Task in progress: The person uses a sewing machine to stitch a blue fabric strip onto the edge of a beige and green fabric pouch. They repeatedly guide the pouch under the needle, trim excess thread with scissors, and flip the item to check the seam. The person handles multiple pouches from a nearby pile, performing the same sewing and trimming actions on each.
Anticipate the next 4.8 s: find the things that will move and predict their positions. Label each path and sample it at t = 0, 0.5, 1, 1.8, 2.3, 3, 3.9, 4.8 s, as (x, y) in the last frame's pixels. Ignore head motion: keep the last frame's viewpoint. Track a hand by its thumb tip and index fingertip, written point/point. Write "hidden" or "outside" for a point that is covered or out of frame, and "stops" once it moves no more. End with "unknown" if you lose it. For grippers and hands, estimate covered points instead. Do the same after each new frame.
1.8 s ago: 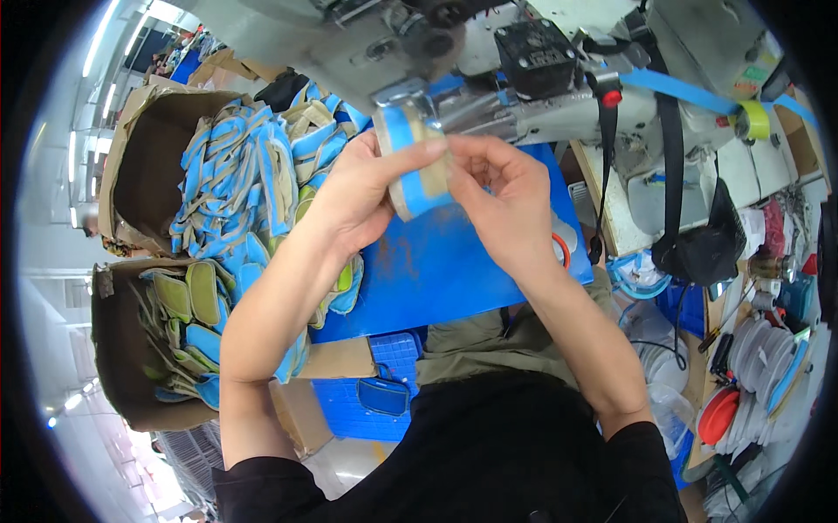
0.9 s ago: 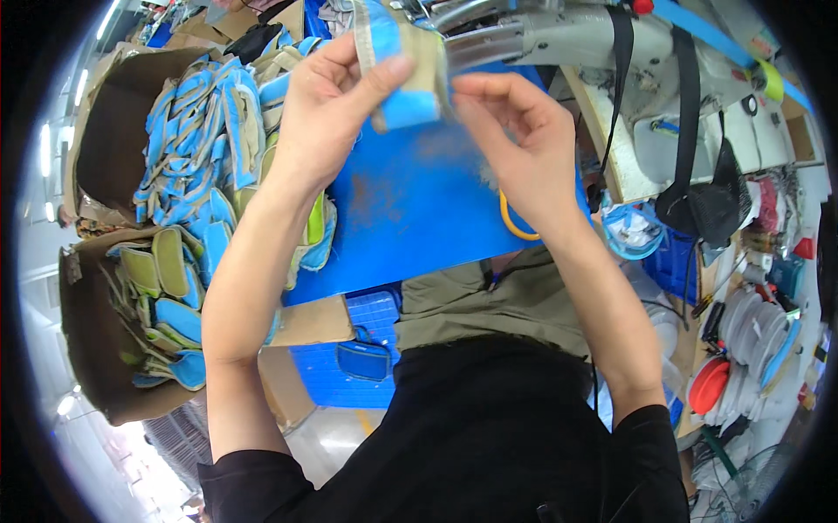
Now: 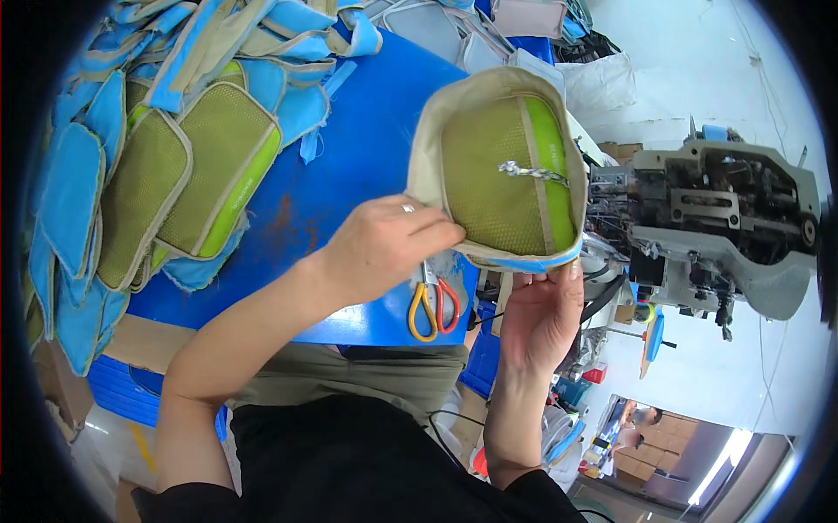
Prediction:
blue, beige and green fabric pouch: (498, 170) (497, 164) (548, 183) (519, 228) (526, 222) (533, 222) (522, 219) (516, 239)
left hand: (439, 244)/(452, 237) (425, 237)/(447, 229) (556, 258)/(546, 237) (547, 217)/(532, 216) (554, 222)/(541, 215) (549, 241)/(542, 213) (548, 200)/(536, 195) (556, 228)/(548, 187)
right hand: (575, 269)/(565, 244) (572, 270)/(559, 257) (540, 267)/(540, 249) (506, 262)/(510, 244) (497, 263)/(512, 247) (507, 257)/(531, 248) (508, 249)/(530, 234) (517, 261)/(526, 234)

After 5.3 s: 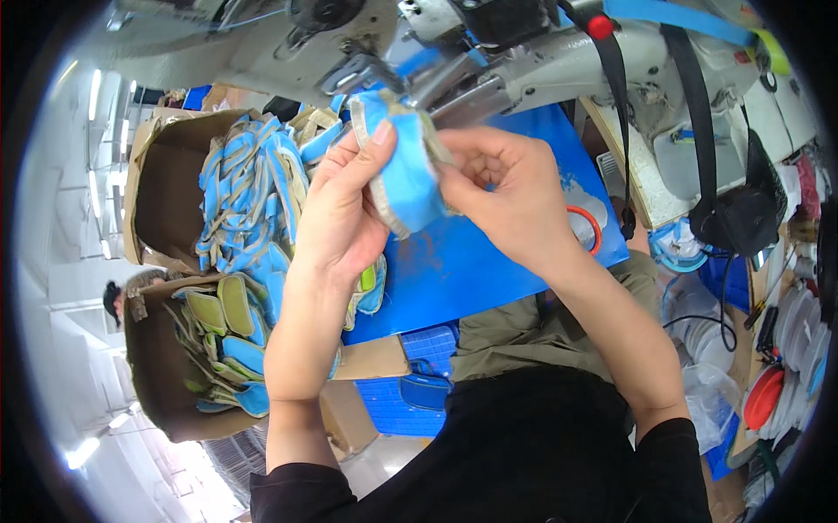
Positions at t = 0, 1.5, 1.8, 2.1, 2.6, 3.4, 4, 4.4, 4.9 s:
blue, beige and green fabric pouch: (401, 163) (417, 157) (414, 155) (405, 151) (405, 160) (405, 146) (405, 164) (409, 164) (414, 153)
left hand: (382, 128)/(403, 129) (429, 123)/(417, 108) (439, 113)/(419, 98) (409, 146)/(413, 132) (402, 141)/(410, 130) (425, 137)/(422, 124) (389, 135)/(399, 124) (410, 141)/(409, 126) (430, 140)/(422, 120)
right hand: (436, 173)/(429, 147) (452, 178)/(443, 149) (450, 168)/(441, 142) (443, 173)/(439, 144) (447, 179)/(448, 156) (440, 154)/(445, 133) (437, 153)/(443, 142) (435, 156)/(437, 138) (449, 161)/(446, 141)

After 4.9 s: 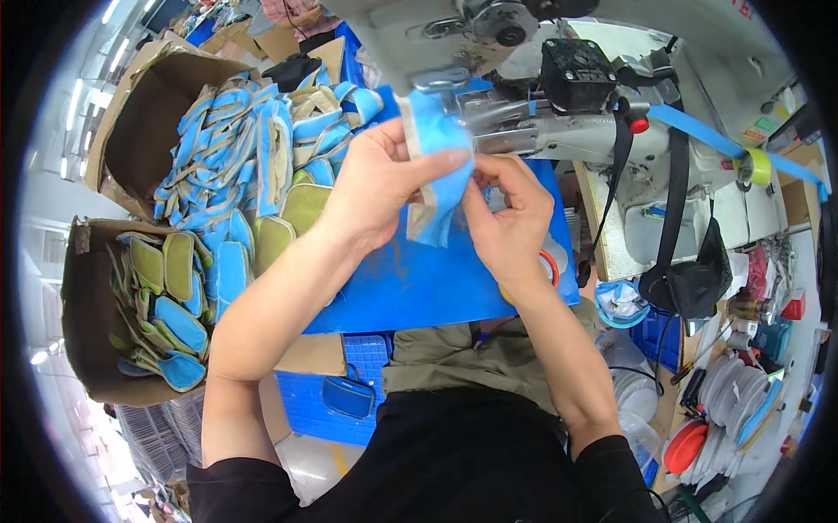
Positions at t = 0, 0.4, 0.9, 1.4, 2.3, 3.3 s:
blue, beige and green fabric pouch: (436, 163) (436, 175) (429, 174) (431, 172) (436, 167) (439, 189)
left hand: (460, 157)/(453, 137) (456, 152)/(446, 127) (443, 146)/(436, 120) (435, 152)/(433, 132) (428, 143)/(435, 135) (469, 141)/(455, 110)
right hand: (462, 180)/(467, 163) (458, 173)/(460, 156) (434, 197)/(452, 166) (439, 196)/(455, 163) (443, 193)/(454, 167) (460, 194)/(465, 164)

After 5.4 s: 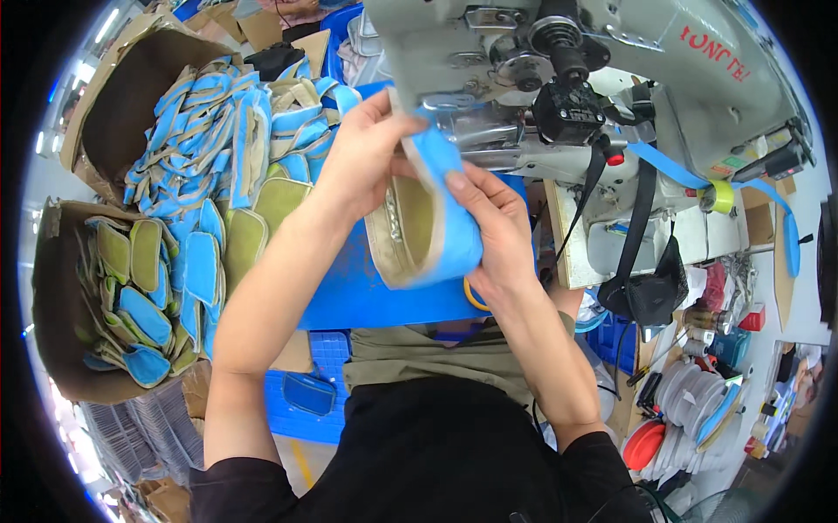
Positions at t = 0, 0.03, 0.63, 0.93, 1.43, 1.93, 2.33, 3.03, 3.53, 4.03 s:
blue, beige and green fabric pouch: (424, 203) (424, 200) (418, 172) (424, 151) (433, 142) (352, 183) (354, 192) (353, 209) (353, 246) (400, 259)
scissors with red and yellow handles: (471, 293) (471, 293) (471, 293) (471, 293) (471, 293) (471, 293) (463, 260) (458, 268) (479, 265) (485, 260)
left hand: (425, 120)/(430, 104) (425, 116)/(430, 101) (425, 122)/(422, 109) (418, 123)/(420, 113) (436, 113)/(446, 122) (351, 196)/(365, 188) (360, 209)/(370, 201) (308, 216)/(335, 197) (279, 251)/(310, 227) (384, 309)/(377, 288)
right hand: (453, 179)/(439, 164) (454, 178)/(440, 163) (456, 174)/(444, 165) (543, 191)/(543, 178) unknown

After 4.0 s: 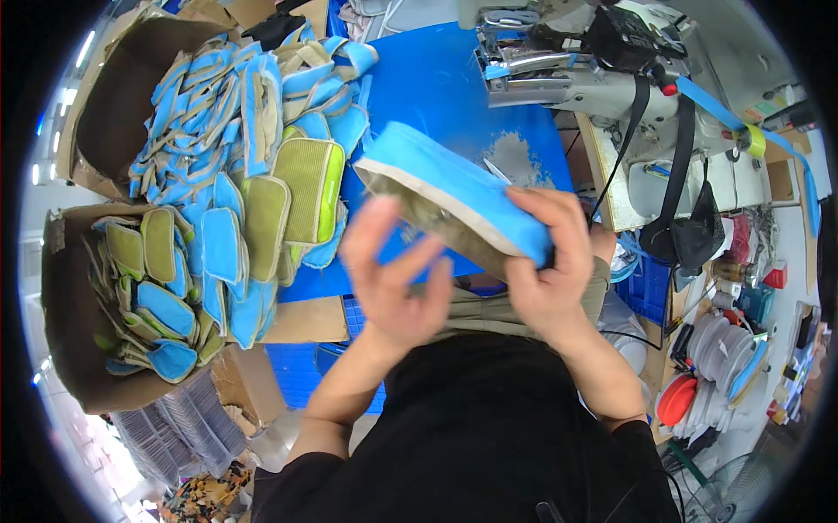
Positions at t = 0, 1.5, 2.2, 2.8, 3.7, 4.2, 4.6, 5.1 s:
blue, beige and green fabric pouch: (452, 199) (487, 322) (484, 322) (472, 320) (500, 341) (503, 315) (525, 321) (507, 324)
left hand: (436, 257)/(431, 231) (454, 340)/(460, 332) (460, 305)/(486, 317) (408, 283)/(433, 305) (404, 315)/(424, 310) (431, 291)/(446, 272) (445, 334)/(485, 311) (433, 339)/(462, 317)
right hand: (516, 248)/(514, 197) (532, 270)/(533, 294) (522, 260)/(530, 289) (533, 280)/(527, 263) (584, 301)/(559, 309) (588, 305)/(559, 290) (611, 279)/(581, 269) (593, 268)/(562, 262)

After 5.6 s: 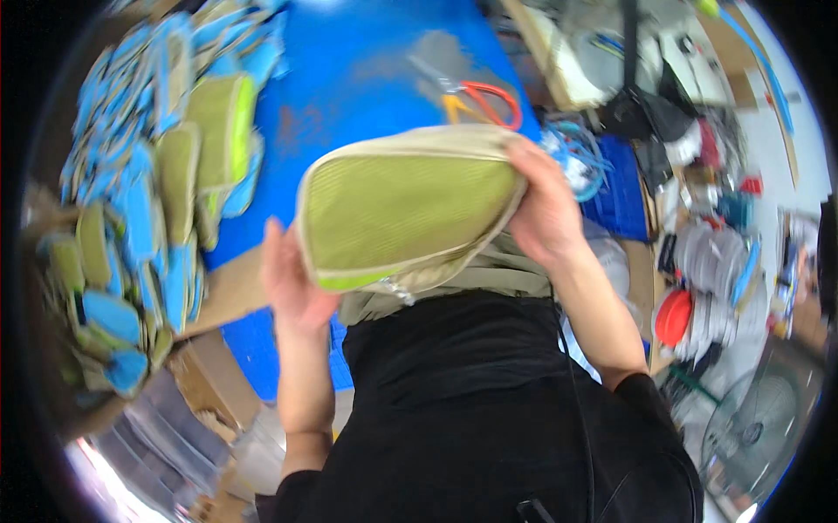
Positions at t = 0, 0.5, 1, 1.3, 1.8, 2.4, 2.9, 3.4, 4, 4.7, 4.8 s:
blue, beige and green fabric pouch: (409, 212) (380, 174) (387, 177) (404, 192) (409, 202) (318, 137) (327, 145) (317, 140) (316, 149) stops
scissors with red and yellow handles: (461, 92) (461, 92) (461, 92) (461, 92) (461, 92) (458, 101) (465, 146) (406, 226) (395, 233) stops
left hand: (260, 226)/(318, 193) (241, 206)/(292, 162) (266, 195)/(305, 168) (278, 192)/(313, 169) (347, 228)/(364, 216) (346, 197)/(328, 190) (357, 197)/(341, 200) (336, 166)/(322, 183) (337, 168)/(328, 186) stops
right hand: (515, 146)/(485, 139) (463, 176)/(465, 149) (482, 141)/(467, 140) (478, 137)/(455, 159) (472, 125)/(470, 147) (477, 139)/(482, 97) (470, 180)/(456, 136) (416, 225)/(388, 232) (402, 229)/(378, 239) (395, 237)/(378, 240) (394, 238)/(378, 239)

